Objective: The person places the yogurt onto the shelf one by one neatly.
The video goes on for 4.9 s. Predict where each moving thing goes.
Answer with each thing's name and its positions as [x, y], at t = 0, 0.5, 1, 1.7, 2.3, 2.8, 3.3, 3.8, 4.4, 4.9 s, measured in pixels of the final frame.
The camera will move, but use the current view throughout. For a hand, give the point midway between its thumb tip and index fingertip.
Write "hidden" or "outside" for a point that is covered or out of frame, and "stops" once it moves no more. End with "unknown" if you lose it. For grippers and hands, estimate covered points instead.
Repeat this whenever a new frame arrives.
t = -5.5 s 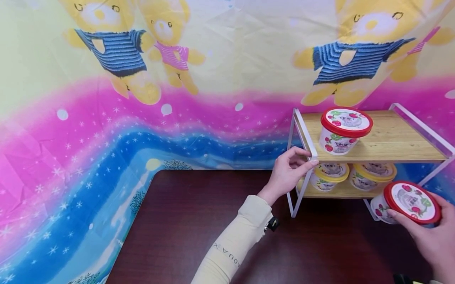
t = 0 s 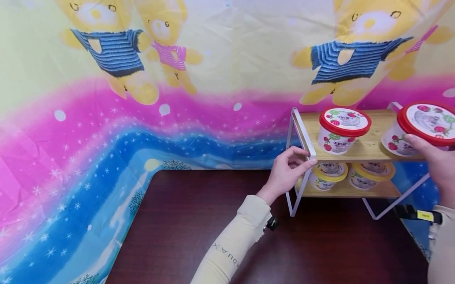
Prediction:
red-lidded strawberry yogurt cup: [418, 130] [411, 126] [403, 127] [398, 128] stops
right hand: [442, 125] [432, 121] [422, 118] [416, 118] [414, 119] [417, 119] [419, 119] [425, 116] [430, 116] [422, 119]

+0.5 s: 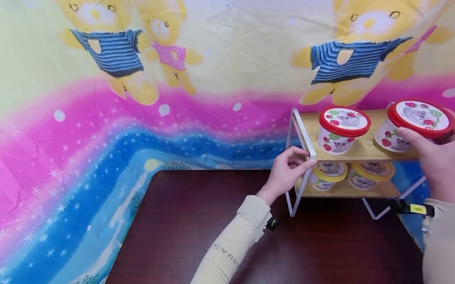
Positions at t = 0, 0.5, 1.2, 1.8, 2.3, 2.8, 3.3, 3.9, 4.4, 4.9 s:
red-lidded strawberry yogurt cup: [410, 126] [403, 127] [397, 128] stops
right hand: [432, 120] [422, 118] [416, 118] [413, 119] [416, 119] [418, 119] [424, 116] [429, 116] [421, 119] [414, 119]

